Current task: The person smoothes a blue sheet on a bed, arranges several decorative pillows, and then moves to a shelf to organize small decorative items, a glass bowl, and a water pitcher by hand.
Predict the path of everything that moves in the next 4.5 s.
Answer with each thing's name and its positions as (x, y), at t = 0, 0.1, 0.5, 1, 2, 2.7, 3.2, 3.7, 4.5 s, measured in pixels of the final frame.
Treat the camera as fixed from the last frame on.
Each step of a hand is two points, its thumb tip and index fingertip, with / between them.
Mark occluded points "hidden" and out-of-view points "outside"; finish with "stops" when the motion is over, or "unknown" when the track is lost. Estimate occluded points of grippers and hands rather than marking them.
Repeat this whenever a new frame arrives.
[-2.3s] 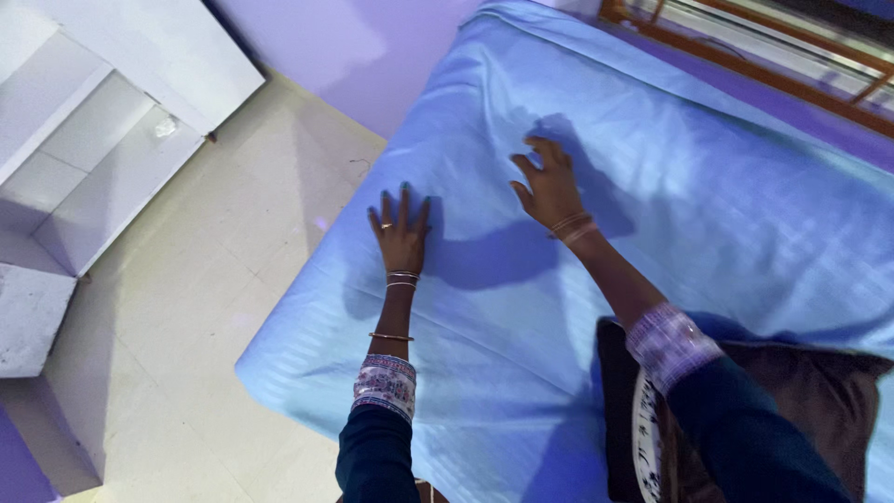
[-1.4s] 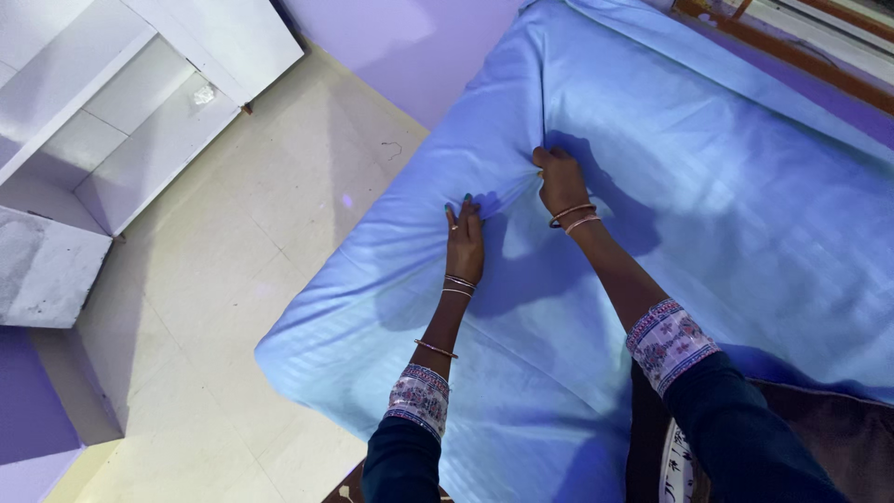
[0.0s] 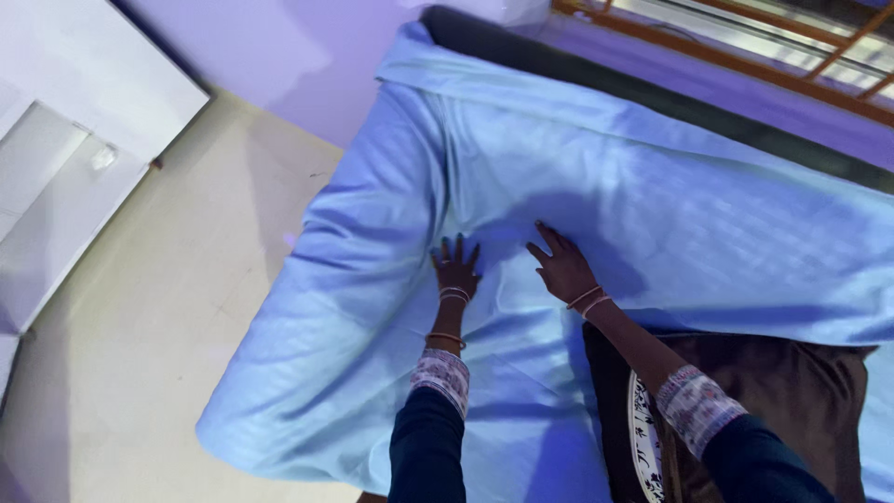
light blue sheet: (517, 265) (517, 260) (548, 250) (582, 247) (573, 243) (624, 255) (644, 240) (722, 262) (781, 274)
left hand: (481, 275)/(480, 243) (480, 257)/(475, 227) (429, 101)/(414, 52) (490, 50)/(481, 24) (508, 72)/(505, 48) (675, 155)/(688, 135) (652, 76)/(650, 79) (804, 205)/(800, 165) (837, 185)/(842, 159)
right hand: (538, 271)/(529, 243) (551, 259)/(545, 234) (754, 203)/(794, 167) (877, 196)/(877, 186) (789, 92)/(795, 83) outside outside outside outside

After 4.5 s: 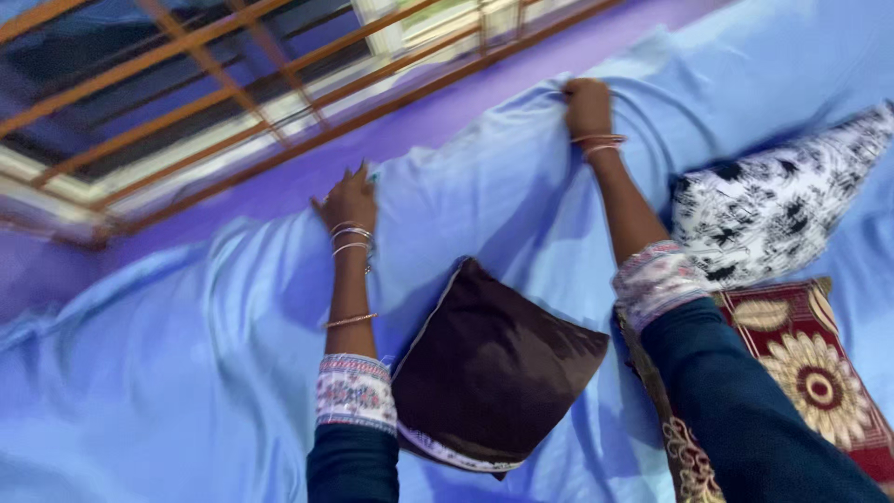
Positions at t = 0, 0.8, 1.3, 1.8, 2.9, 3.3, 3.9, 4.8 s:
light blue sheet: (419, 258) (318, 336) (410, 247) (392, 239) (352, 340) (352, 340) (336, 374) (357, 348)
left hand: (374, 185)/(360, 166) (353, 173)/(350, 167) (317, 127)/(318, 126) (288, 110)/(288, 114) (246, 272)/(207, 253) (230, 262)/(207, 257) (82, 350)/(52, 334) (275, 325)/(235, 298)
right hand: (568, 93)/(563, 90) (585, 61)/(571, 62) (562, 34)/(550, 31) (520, 23)/(516, 23) (403, 223)/(393, 182) (426, 275)/(391, 199) (271, 297)/(256, 244) (353, 280)/(335, 229)

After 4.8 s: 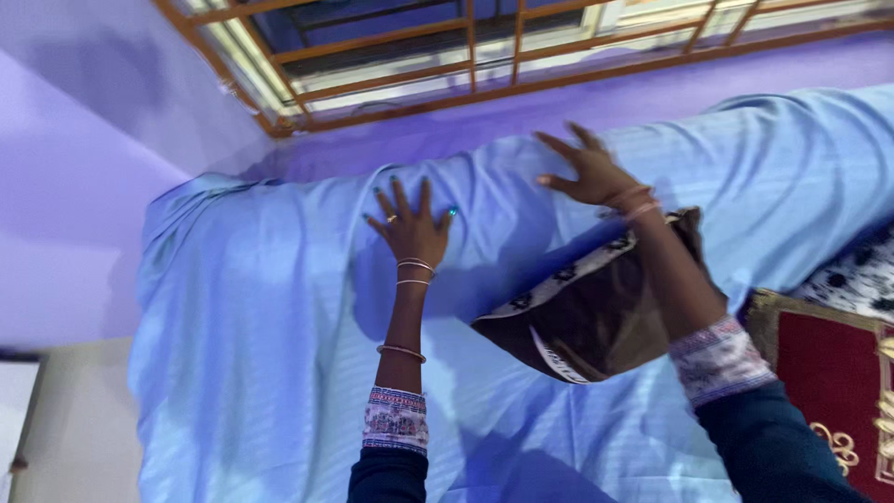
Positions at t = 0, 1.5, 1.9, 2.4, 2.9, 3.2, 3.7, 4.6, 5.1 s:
light blue sheet: (461, 286) (679, 248) (582, 195) (602, 274) stops
dark brown pillow: (608, 307) (608, 307) (608, 307) (601, 261) (596, 293) (522, 321) (481, 339) (473, 354) (488, 355)
left hand: (452, 214)/(428, 181) (828, 146)/(813, 95) (791, 193)/(804, 128) (574, 298)/(524, 308) (538, 348)/(491, 332) (482, 373)/(422, 363) (446, 374)/(380, 363) (429, 388)/(372, 365) (492, 399)/(439, 371)
right hand: (543, 184)/(540, 135) (856, 114)/(862, 87) (784, 175)/(819, 126) (688, 282)/(710, 203) (675, 311)/(675, 277) (592, 317)/(587, 297) (540, 329)/(537, 300) (535, 346)/(533, 310) (544, 355)/(554, 319)

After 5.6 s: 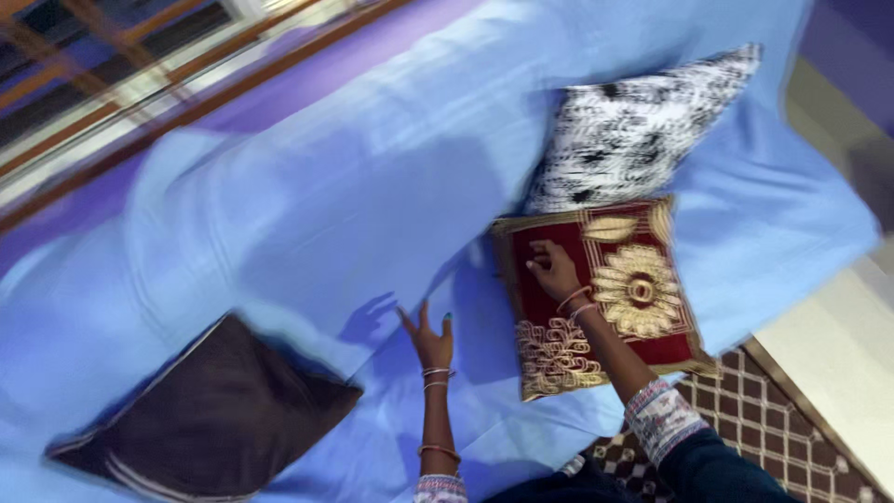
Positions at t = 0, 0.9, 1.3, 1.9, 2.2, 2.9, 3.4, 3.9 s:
red and gold flower pillow: (598, 296) (588, 305) (524, 264) (499, 232) (490, 234) (478, 239) (503, 228) (585, 181)
black and white floral pillow: (629, 137) (629, 137) (629, 137) (629, 137) (629, 137) (599, 149) (593, 157) (669, 137)
left hand: (446, 320)/(420, 302) (525, 308)/(473, 300) (473, 301)/(411, 297) (465, 273)/(411, 261) (460, 276)/(400, 272) (495, 253)/(504, 208) (534, 251)/(511, 203) (662, 174)/(610, 131)
right hand: (528, 265)/(533, 245) (626, 283)/(638, 259) (572, 238)/(573, 198) (544, 205)/(547, 161) (530, 204)/(538, 164) (572, 177)/(581, 125) (592, 150)/(587, 117) (692, 120)/(692, 66)

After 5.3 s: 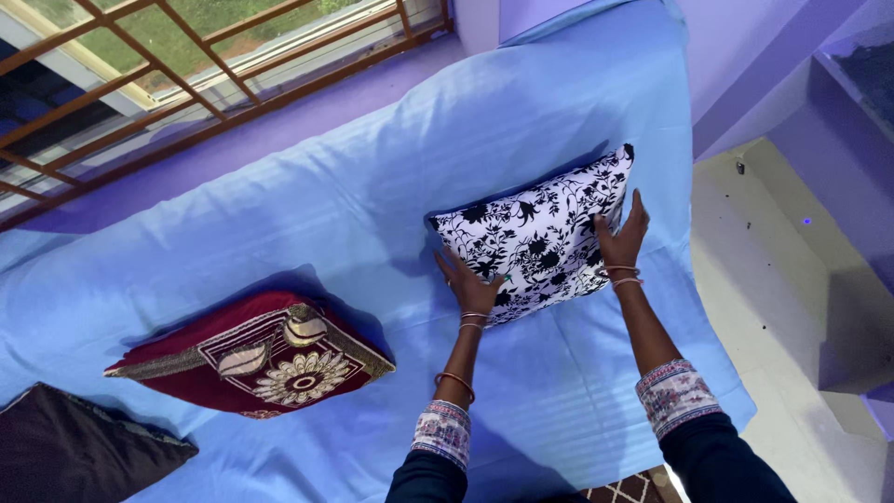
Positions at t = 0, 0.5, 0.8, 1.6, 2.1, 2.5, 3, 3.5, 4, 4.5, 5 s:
light blue sheet: (412, 293) (412, 293) (412, 293) (412, 293) (412, 293) (412, 293) (412, 293) (412, 293) (412, 293) (412, 293) outside
red and gold flower pillow: (261, 358) (261, 358) (261, 358) (257, 357) (298, 333) (316, 329) (339, 295) (340, 331) stops
black and white floral pillow: (538, 240) (536, 243) (541, 237) (488, 269) (488, 269) (488, 269) (488, 269) hidden hidden hidden hidden
left hand: (508, 278)/(449, 244) (512, 261)/(513, 214) (504, 280)/(506, 241) (201, 374)/(207, 370) (248, 349)/(243, 347) (246, 350)/(242, 347) (360, 428)/(328, 422) outside/(273, 494) outside outside outside
right hand: (590, 216)/(628, 192) (521, 246)/(523, 199) (527, 246)/(535, 205) (339, 337)/(343, 293) (363, 326)/(373, 283) (367, 316)/(376, 280) (383, 328)/(381, 285) (311, 482)/(296, 440) outside outside outside

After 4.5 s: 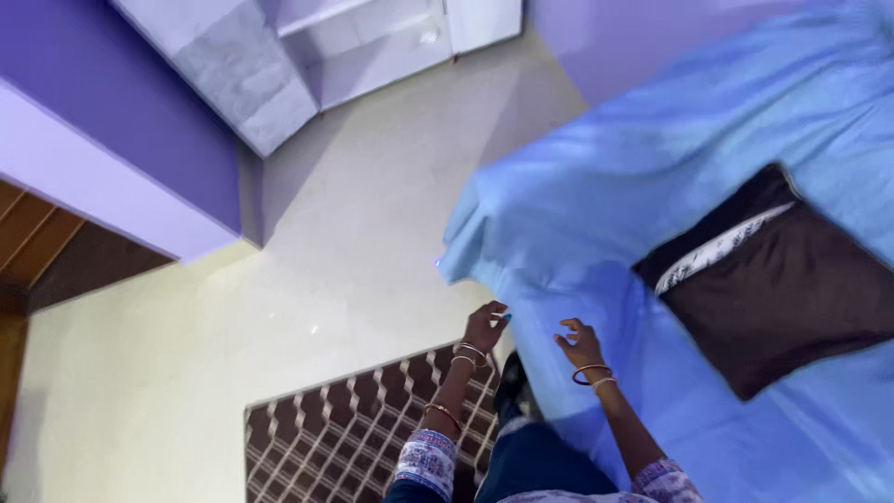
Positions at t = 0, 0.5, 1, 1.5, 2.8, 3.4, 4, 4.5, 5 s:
light blue sheet: (657, 251) (652, 160) (612, 272) (610, 258) (720, 268) (601, 255) (594, 225) (612, 244) (644, 225)
left hand: (508, 316)/(505, 306) (494, 201)/(489, 170) (493, 175)/(493, 161) (504, 152)/(521, 131) (500, 203)/(529, 205) (538, 182)/(567, 176) (620, 151)/(645, 116) (665, 110)/(678, 74) (738, 53)/(768, 25)
right hand: (547, 330)/(557, 314) (507, 186)/(521, 155) (483, 176)/(493, 150) (466, 165)/(505, 163) (441, 236)/(465, 244) (485, 209)/(514, 214) (535, 155)/(578, 149) (568, 126)/(619, 104) (604, 95)/(661, 72)

